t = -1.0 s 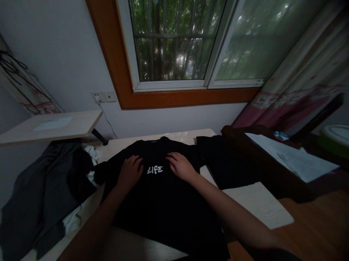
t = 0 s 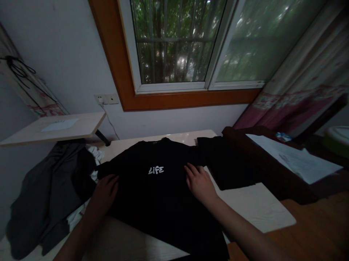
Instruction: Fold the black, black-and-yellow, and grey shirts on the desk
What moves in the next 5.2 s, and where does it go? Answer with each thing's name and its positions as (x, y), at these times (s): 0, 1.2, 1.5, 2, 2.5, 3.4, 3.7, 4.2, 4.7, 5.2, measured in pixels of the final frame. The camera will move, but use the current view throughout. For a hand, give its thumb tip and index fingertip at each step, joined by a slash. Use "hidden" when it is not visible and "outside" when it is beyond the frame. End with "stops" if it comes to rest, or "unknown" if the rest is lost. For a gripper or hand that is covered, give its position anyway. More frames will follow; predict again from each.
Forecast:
black T-shirt with white lettering: (160, 191) (154, 160) (155, 160) (155, 163) (154, 165) (153, 166) (154, 163) (151, 155) stops
left hand: (117, 184)/(119, 177) (120, 159)/(120, 153) (113, 165)/(115, 159) (121, 175)/(123, 164) (114, 170)/(116, 162) (122, 174)/(125, 166) (123, 170)/(126, 162) (124, 160)/(126, 154) (119, 164)/(123, 156) (115, 173)/(122, 163)
right hand: (188, 176)/(184, 167) (178, 148)/(175, 142) (184, 153)/(180, 148) (188, 176)/(184, 170) (190, 173)/(184, 168) (185, 171)/(184, 162) (183, 165)/(182, 156) (180, 153)/(180, 147) (184, 158)/(182, 159) (178, 174)/(176, 173)

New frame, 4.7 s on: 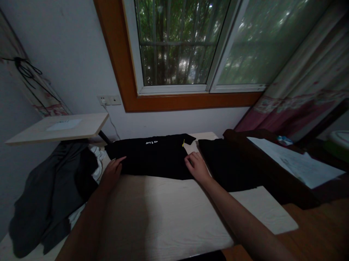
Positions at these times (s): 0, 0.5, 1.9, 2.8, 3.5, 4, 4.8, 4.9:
black T-shirt with white lettering: (153, 156) (152, 155) (150, 161) (151, 159) (154, 187) (154, 192) (156, 194) (156, 194)
left hand: (121, 164)/(125, 157) (117, 173)/(124, 164) (118, 168)/(116, 157) (137, 183)/(141, 182) (117, 194)/(123, 199) (134, 187)/(137, 187) (129, 186)/(133, 185) (129, 184)/(133, 182)
right hand: (186, 160)/(184, 161) (179, 175)/(177, 174) (181, 166)/(177, 165) (176, 174)/(174, 175) (180, 188)/(177, 190) (190, 172)/(186, 166) (201, 177)/(192, 173) (196, 174)/(190, 171)

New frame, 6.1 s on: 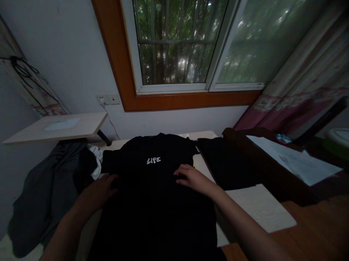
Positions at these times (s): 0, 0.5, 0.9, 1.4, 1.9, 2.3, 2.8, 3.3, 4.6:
left hand: (113, 190)/(117, 180) (107, 203)/(114, 195) (114, 190)/(115, 186) (133, 161)/(132, 156) (129, 161)/(128, 155) (130, 159)/(130, 154) (132, 150)/(137, 148) (133, 146)/(134, 145) (138, 151)/(139, 147)
right hand: (178, 183)/(174, 178) (184, 182)/(181, 184) (186, 175)/(183, 177) (191, 157)/(194, 150) (196, 154)/(194, 153) (198, 156)/(194, 154) (164, 151)/(160, 147) (169, 153)/(167, 147) (155, 152)/(153, 147)

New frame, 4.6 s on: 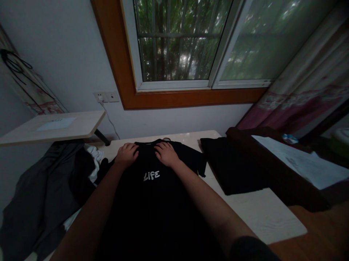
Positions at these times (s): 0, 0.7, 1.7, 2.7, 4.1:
left hand: (138, 152)/(140, 147) (135, 155)/(139, 147) (133, 163)/(133, 154) (129, 162)/(129, 154) (176, 164)/(177, 156)
right hand: (156, 153)/(155, 148) (165, 153)/(164, 146) (199, 162)/(203, 160) (202, 150)/(204, 143) (198, 155)/(195, 149)

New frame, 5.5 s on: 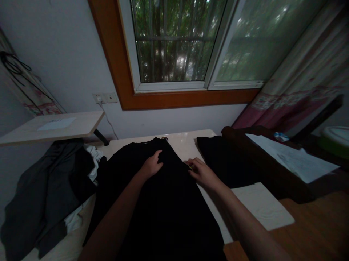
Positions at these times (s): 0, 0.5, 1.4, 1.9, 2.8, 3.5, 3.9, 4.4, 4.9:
black T-shirt with white lettering: (154, 200) (153, 200) (154, 201) (154, 201) (155, 201) (166, 199) stops
left hand: (161, 164)/(161, 151) (156, 163)/(160, 156) (153, 168)/(155, 159) (135, 160)/(132, 152) (136, 163)/(135, 155) (149, 163)/(148, 154) (150, 154)/(146, 147) (145, 150)/(141, 143) (148, 152)/(147, 145)
right hand: (191, 171)/(185, 163) (192, 171)/(184, 168) (159, 155)/(160, 146) (163, 157)/(161, 150) (173, 154)/(176, 149) (190, 153)/(190, 152) (174, 154)/(175, 147) (172, 152)/(175, 145) (169, 150)/(170, 143)

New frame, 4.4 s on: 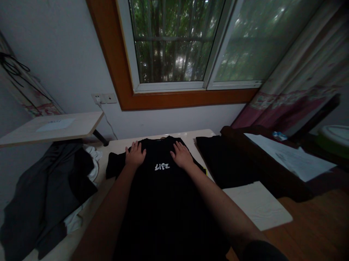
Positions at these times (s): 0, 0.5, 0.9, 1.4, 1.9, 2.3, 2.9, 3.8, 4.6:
left hand: (145, 150)/(141, 143) (148, 152)/(147, 145) (146, 162)/(146, 153) (117, 158)/(117, 153) (112, 165)/(107, 157) (125, 164)/(127, 156) (125, 187)/(133, 175) (124, 185)/(131, 178) (117, 181)/(121, 171)
right hand: (172, 152)/(174, 144) (169, 150)/(170, 143) (172, 149)/(171, 145) (175, 154)/(173, 148) (176, 155)/(173, 149) (176, 155)/(173, 150) (175, 154)/(172, 150) (154, 146)/(153, 142) (139, 145)/(138, 139)

